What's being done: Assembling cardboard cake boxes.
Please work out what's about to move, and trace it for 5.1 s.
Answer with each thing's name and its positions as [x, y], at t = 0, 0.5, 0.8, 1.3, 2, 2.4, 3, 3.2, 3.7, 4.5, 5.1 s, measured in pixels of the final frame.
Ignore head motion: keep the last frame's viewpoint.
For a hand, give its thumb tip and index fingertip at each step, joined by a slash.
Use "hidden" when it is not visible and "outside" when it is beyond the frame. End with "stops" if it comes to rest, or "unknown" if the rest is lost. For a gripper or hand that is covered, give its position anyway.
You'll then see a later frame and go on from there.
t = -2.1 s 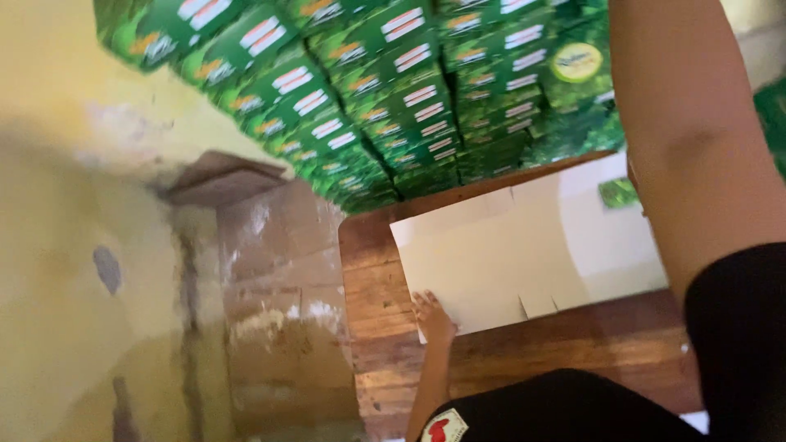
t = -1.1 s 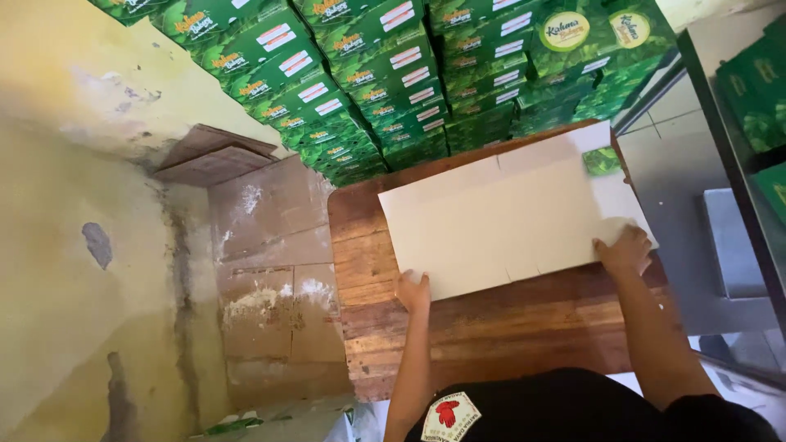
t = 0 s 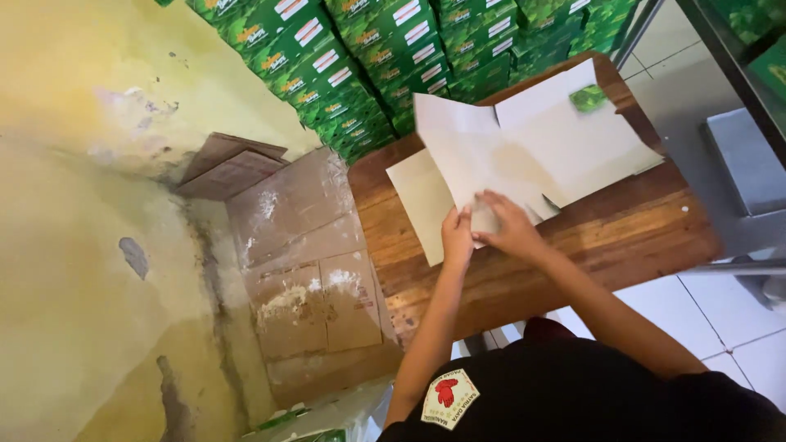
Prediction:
green and white folding cardboard cake box: [534, 153] [437, 160] [457, 200] [453, 201] [443, 195] [452, 197] [472, 225] [470, 230] [461, 248] [428, 234] [431, 237]
left hand: [465, 212]/[469, 207] [458, 272]/[468, 266] [500, 313]/[491, 307] [479, 299]/[475, 300] [492, 269]/[488, 277] [500, 272]/[495, 260] [526, 302]/[528, 297] [534, 313]/[535, 310] [485, 238]/[483, 236] [465, 260]/[463, 245] [479, 252]/[478, 238]
right hand: [473, 237]/[481, 198] [509, 252]/[517, 237] [505, 265]/[508, 265] [504, 272]/[508, 270] [496, 275]/[504, 276] [508, 268]/[512, 262] [517, 269]/[521, 247] [516, 275]/[518, 245] [516, 303]/[511, 257] [499, 274]/[504, 274] [499, 243]/[504, 245]

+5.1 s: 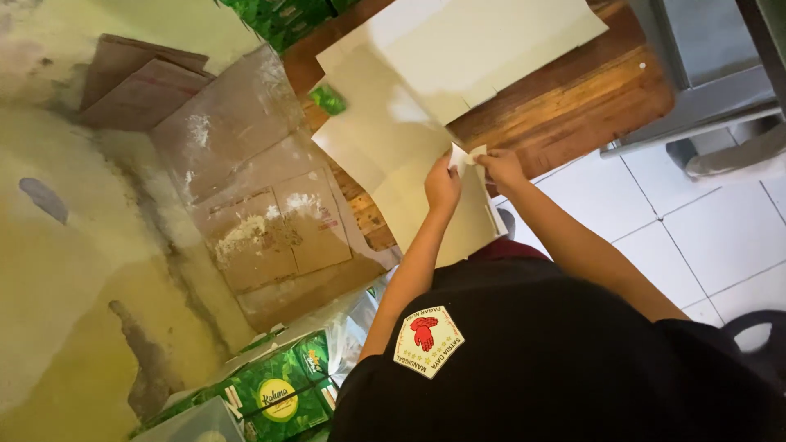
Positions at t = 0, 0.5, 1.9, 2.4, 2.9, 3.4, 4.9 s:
green and white folding cardboard cake box: [403, 160] [408, 180] [436, 202] [436, 204] [442, 203] [435, 197] [414, 190]
left hand: [454, 169]/[452, 154] [465, 182]/[456, 159] [487, 186]/[488, 182] [491, 180]/[488, 181] [435, 160]/[408, 130] [406, 165]/[388, 150] [417, 170]/[407, 174]
right hand: [473, 159]/[478, 160] [468, 159]/[473, 164] [511, 185]/[503, 174] [481, 171]/[480, 165] [470, 168]/[461, 155] [453, 171]/[447, 165] [424, 157]/[430, 161]

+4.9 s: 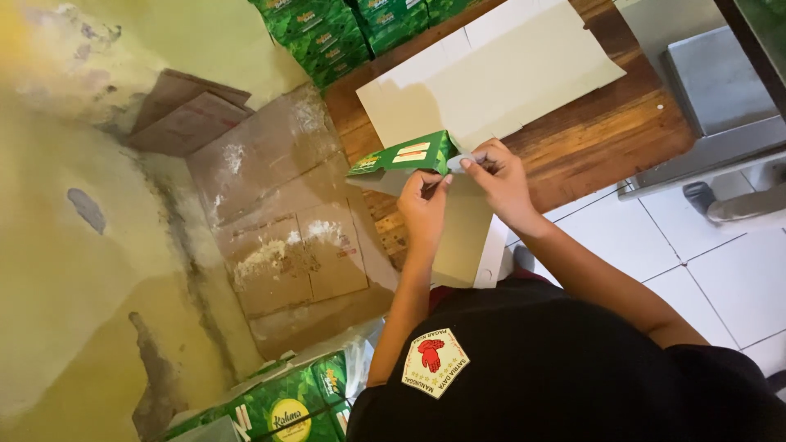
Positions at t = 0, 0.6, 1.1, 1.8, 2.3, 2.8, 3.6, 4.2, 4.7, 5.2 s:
green and white folding cardboard cake box: [448, 196] [458, 191] [470, 186] [479, 193] [496, 186] [481, 181] [469, 172] [477, 166] [497, 172] [488, 177]
left hand: [452, 178]/[442, 181] [457, 170]/[451, 174] [467, 165]/[461, 155] [461, 165]/[441, 163] [411, 186]/[404, 180] [420, 184]/[417, 183] [446, 164]/[442, 165] [456, 161]/[451, 161] [458, 177]/[435, 146] [432, 197]/[403, 180]
right hand: [461, 165]/[466, 169] [467, 163]/[479, 164] [484, 161]/[496, 161] [520, 179]/[538, 152] [544, 119]/[554, 103] [464, 169]/[466, 157] [451, 178]/[449, 159] [454, 158]/[453, 152] [457, 180]/[453, 176] [468, 160]/[469, 156]

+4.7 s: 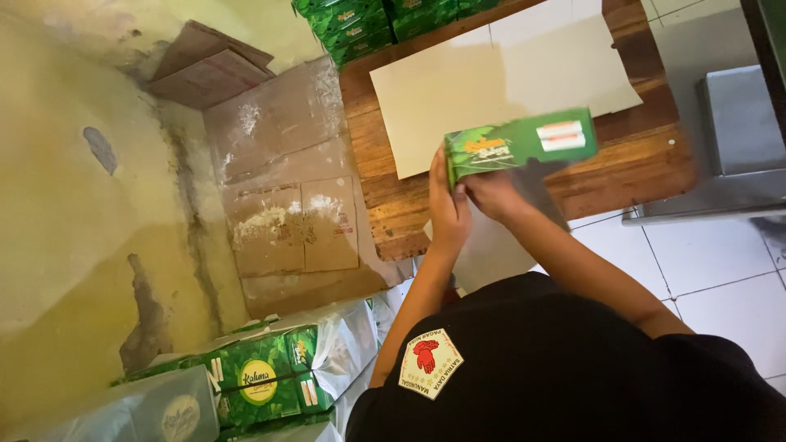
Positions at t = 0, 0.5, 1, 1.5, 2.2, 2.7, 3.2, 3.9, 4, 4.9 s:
green and white folding cardboard cake box: [501, 182] [492, 185] [484, 170] [464, 164] [467, 179] [469, 179] [473, 190] [478, 190] [479, 201] [473, 179]
left hand: [459, 180]/[442, 146] [435, 196]/[408, 175] [415, 198]/[413, 181] [411, 204]/[403, 197] [407, 188]/[398, 190] [403, 183]/[399, 189] [405, 185]/[403, 190] [419, 199]/[413, 196] [420, 201]/[416, 188] [407, 195]/[405, 174]
right hand: [462, 183]/[458, 179] [473, 165]/[476, 161] [452, 151]/[462, 157] [444, 178]/[444, 173] [424, 198]/[427, 185] [421, 200]/[424, 182] [422, 212]/[435, 206] [428, 212]/[440, 212] [428, 213]/[441, 214] [451, 251]/[448, 237]

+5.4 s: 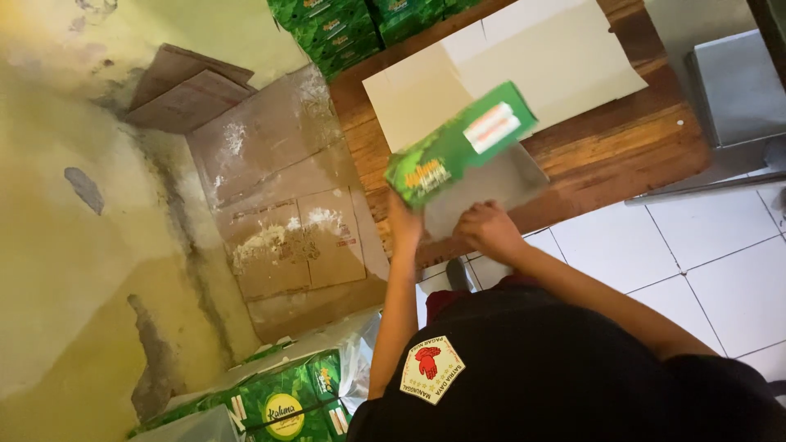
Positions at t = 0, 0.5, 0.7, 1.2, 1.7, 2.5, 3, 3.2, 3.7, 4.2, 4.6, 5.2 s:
green and white folding cardboard cake box: [469, 166] [465, 165] [462, 160] [458, 158] [462, 154] [470, 171] [468, 180] [470, 174] [465, 186] [475, 198] [486, 215] [490, 237]
left hand: [420, 204]/[399, 182] [443, 225]/[432, 224] [448, 227]/[444, 230] [451, 226]/[445, 231] [449, 223]/[444, 228] [452, 235]/[451, 236] [451, 234]/[446, 232] [452, 234]/[445, 226] [444, 233]/[442, 241] [450, 254]/[446, 246] [451, 238]/[431, 215] [436, 221]/[419, 218]
right hand: [459, 234]/[464, 234] [474, 216]/[477, 217] [466, 231]/[462, 227] [464, 235]/[457, 230] [461, 231]/[456, 225] [458, 234]/[456, 228] [445, 231]/[447, 228] [442, 233]/[446, 230] [445, 232]/[447, 226] [508, 192]/[526, 164] [525, 201]/[535, 205] [530, 189]/[520, 189]

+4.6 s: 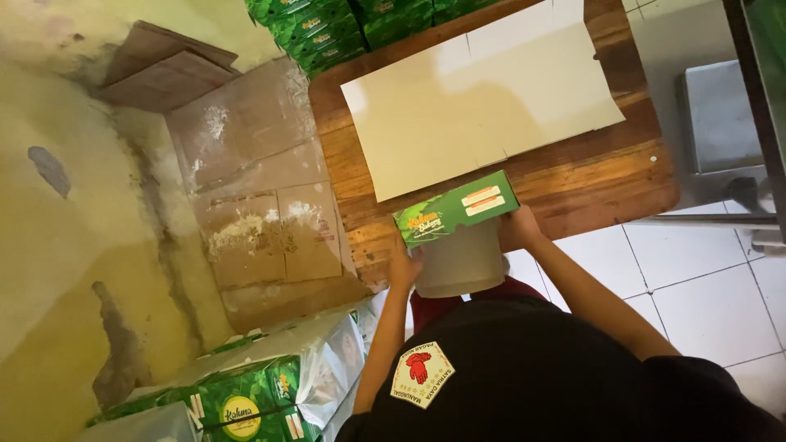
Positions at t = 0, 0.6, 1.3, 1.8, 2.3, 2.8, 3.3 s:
green and white folding cardboard cake box: [457, 231] [458, 254] [464, 255] [461, 252] [455, 243] stops
left hand: [420, 252]/[402, 227] [406, 233]/[390, 228] [424, 267]/[416, 273] [432, 273]/[415, 273] [427, 267]/[410, 269] [436, 270]/[416, 275] [436, 267]/[413, 273]
right hand: [496, 220]/[505, 224] [497, 211]/[489, 209] [508, 250]/[517, 250] [493, 254]/[510, 257] [489, 251]/[504, 249] [494, 252]/[511, 254] [497, 248]/[506, 249]

